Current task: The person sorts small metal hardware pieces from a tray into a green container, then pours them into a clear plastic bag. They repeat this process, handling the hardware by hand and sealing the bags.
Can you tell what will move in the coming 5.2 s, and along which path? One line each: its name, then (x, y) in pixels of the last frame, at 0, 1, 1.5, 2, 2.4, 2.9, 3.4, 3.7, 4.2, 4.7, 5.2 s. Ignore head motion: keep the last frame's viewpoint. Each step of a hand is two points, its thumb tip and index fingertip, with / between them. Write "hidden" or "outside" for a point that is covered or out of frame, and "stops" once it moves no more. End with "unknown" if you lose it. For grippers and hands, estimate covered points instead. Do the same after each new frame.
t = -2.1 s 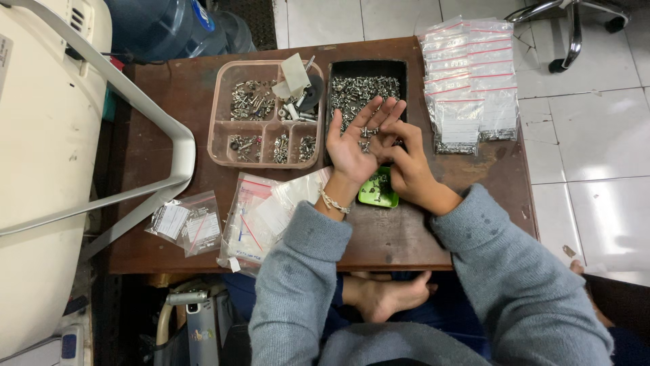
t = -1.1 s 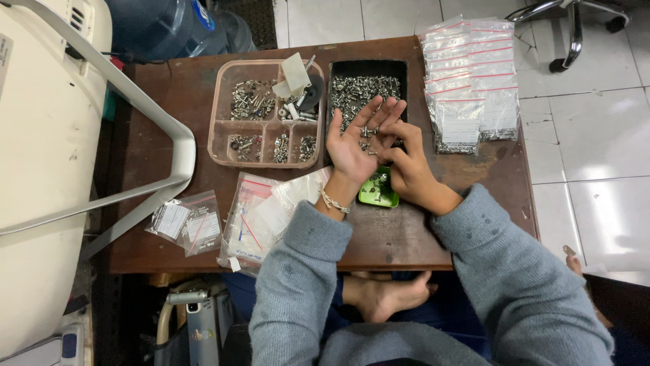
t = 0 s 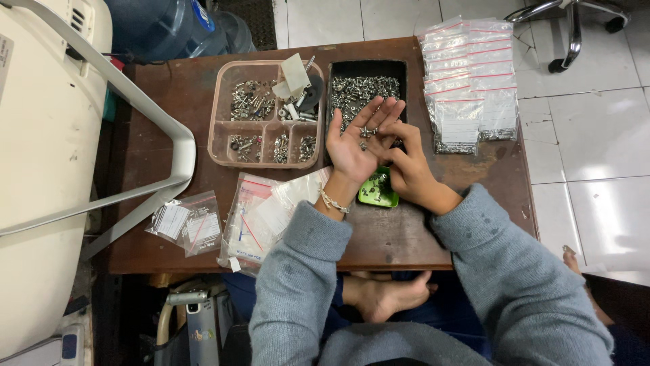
clear zip bag with white label: (268, 219) (268, 219) (268, 219) (268, 219) (268, 219) (268, 219) (268, 219) (268, 219) (268, 219) (267, 237) (339, 148)
left hand: (335, 111)/(380, 99) (337, 110)/(384, 101) (341, 110)/(385, 101) (339, 110)/(385, 100) (339, 110)/(384, 100) (338, 111)/(379, 101) (399, 122)/(404, 111) (330, 161)/(326, 125) (314, 234)/(287, 187) (290, 224)/(269, 197) (319, 135)/(348, 111)
right hand: (399, 152)/(376, 158) (394, 151)/(367, 153) (399, 149)/(374, 147) (400, 151)/(371, 140) (401, 150)/(379, 151) (408, 145)/(402, 159) (419, 137)/(413, 138) (418, 139)/(409, 138) (412, 141)/(402, 145) (409, 142)/(399, 147) (394, 168)/(396, 155)

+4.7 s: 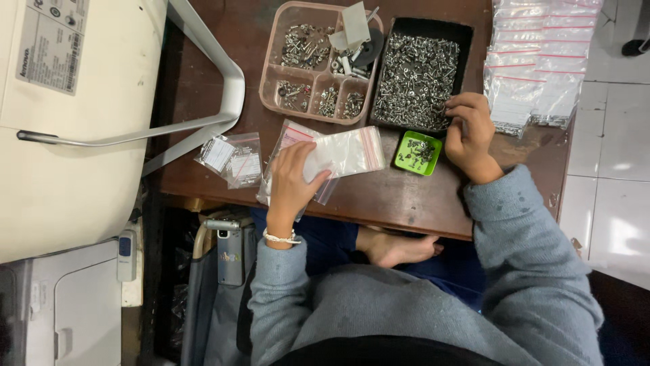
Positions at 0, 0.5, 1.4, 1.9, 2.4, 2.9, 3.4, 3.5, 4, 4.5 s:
clear zip bag with white label: (308, 181) (389, 107) (401, 124) (394, 122) (395, 120) (399, 122) (403, 132) (400, 130) stops
left hand: (329, 172)/(315, 144) (373, 92)/(404, 71) (407, 120)/(407, 89) (387, 112)/(398, 87) (381, 110)/(396, 88) (379, 112)/(401, 91) (404, 143)/(405, 99) (390, 133)/(402, 91) (372, 128)/(393, 93) (383, 130)/(369, 96)
right hand: (459, 113)/(449, 116) (440, 136)/(445, 123) (430, 132)/(420, 127) (426, 136)/(420, 121) (428, 135)/(417, 121) (426, 133)/(416, 128) (414, 136)/(430, 124) (420, 134)/(436, 137) (409, 142)/(407, 135) (406, 152)/(415, 123)

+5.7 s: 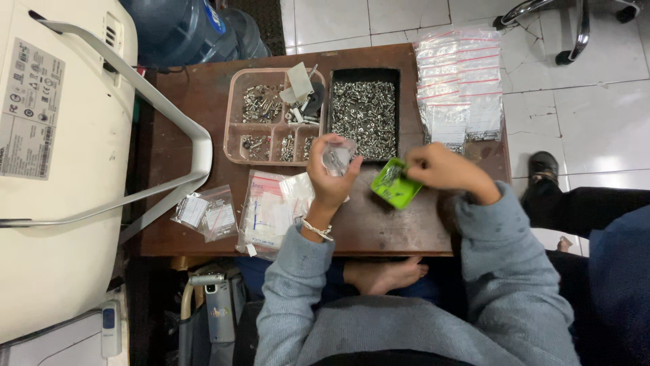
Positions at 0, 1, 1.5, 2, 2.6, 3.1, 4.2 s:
small green plastic container: (396, 184) (378, 64) (373, 60) (374, 70) (373, 68) (371, 70) (371, 77)
clear zip bag with white label: (338, 158) (368, 106) stops
left hand: (365, 156)/(339, 135) (387, 106)/(363, 86) stops
right hand: (409, 171)/(416, 175) (378, 56)/(378, 43) (378, 59)/(375, 42) (378, 67)/(373, 52) (379, 67)/(373, 48) (374, 72)/(371, 55) (375, 84)/(366, 61)

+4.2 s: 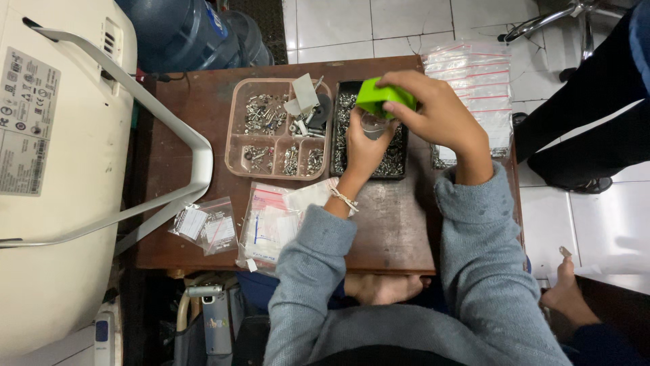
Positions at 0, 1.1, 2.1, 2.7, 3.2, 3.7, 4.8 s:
small green plastic container: (384, 98) (379, 92) (361, 106) stops
clear zip bag with white label: (374, 124) (373, 123) (361, 144) (370, 86) (370, 93) (381, 105) (382, 84)
left hand: (397, 123)/(371, 102) (394, 123)/(368, 101) (341, 141)/(355, 136) (374, 116)/(376, 117) (379, 119)/(372, 124) (382, 118)/(377, 114) (381, 125)/(361, 111)
right hand: (388, 106)/(380, 81) (385, 104)/(378, 81) (381, 135)/(367, 117) (388, 110)/(381, 85) (394, 123)/(393, 107) (400, 121)/(398, 115) (385, 94)/(380, 105)

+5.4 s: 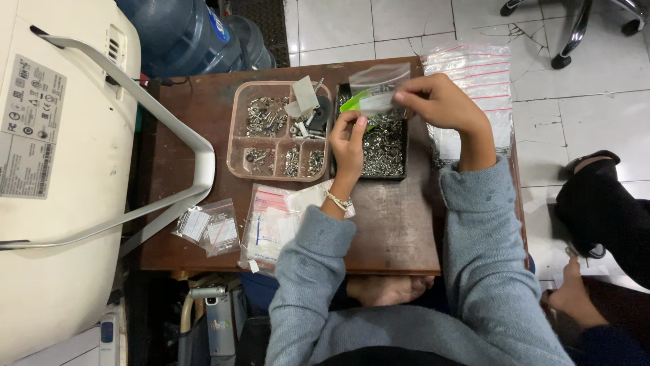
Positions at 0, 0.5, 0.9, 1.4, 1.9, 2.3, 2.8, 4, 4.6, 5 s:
clear zip bag with white label: (379, 90) (371, 110) (376, 112) (377, 111) (381, 109) (380, 112) (376, 116) (377, 123) stops
left hand: (364, 118)/(363, 117) (354, 116)/(359, 113) (350, 118)/(350, 114) (356, 119)/(355, 115) (360, 118)/(363, 111) (362, 117)/(363, 114) (358, 119)/(361, 118) (366, 119)/(368, 119) (373, 123)/(373, 121) (373, 121)/(375, 122)
right hand: (396, 98)/(395, 108) (388, 93)/(384, 93) (394, 98)/(394, 94) (397, 98)/(394, 95) (401, 94)/(400, 92) (397, 101)/(395, 98) (389, 107)/(387, 100) (382, 117)/(385, 108) (378, 122)/(381, 118) (379, 121)/(383, 119)

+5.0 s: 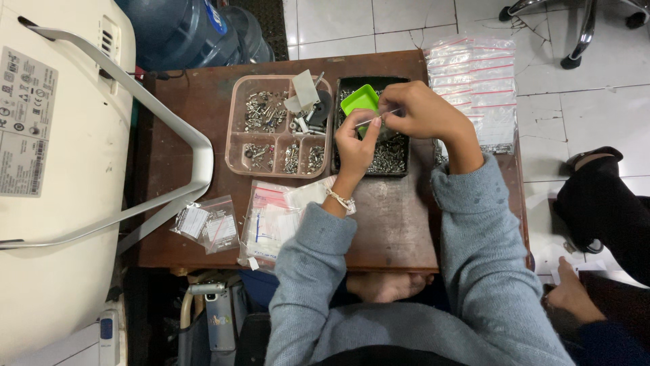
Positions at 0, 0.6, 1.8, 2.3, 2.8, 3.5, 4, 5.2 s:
small green plastic container: (360, 102) (360, 102) (360, 102) (360, 102) (360, 102) (370, 122) (390, 212) (390, 216)
clear zip bag with white label: (377, 123) (382, 124) (434, 106) (500, 141) stops
left hand: (375, 116)/(377, 117) (367, 115)/(374, 114) (372, 125)/(388, 105) (363, 119)/(376, 105) (358, 120)/(371, 106) (301, 123)/(318, 122) (298, 119)/(313, 119) (305, 121)/(319, 120)
right hand: (381, 117)/(386, 114) (382, 115)/(406, 121) (445, 110)/(424, 102) (515, 138)/(507, 137) (502, 125)/(495, 114) (380, 142)/(378, 140) (378, 194)/(378, 171) (385, 174)/(388, 175)

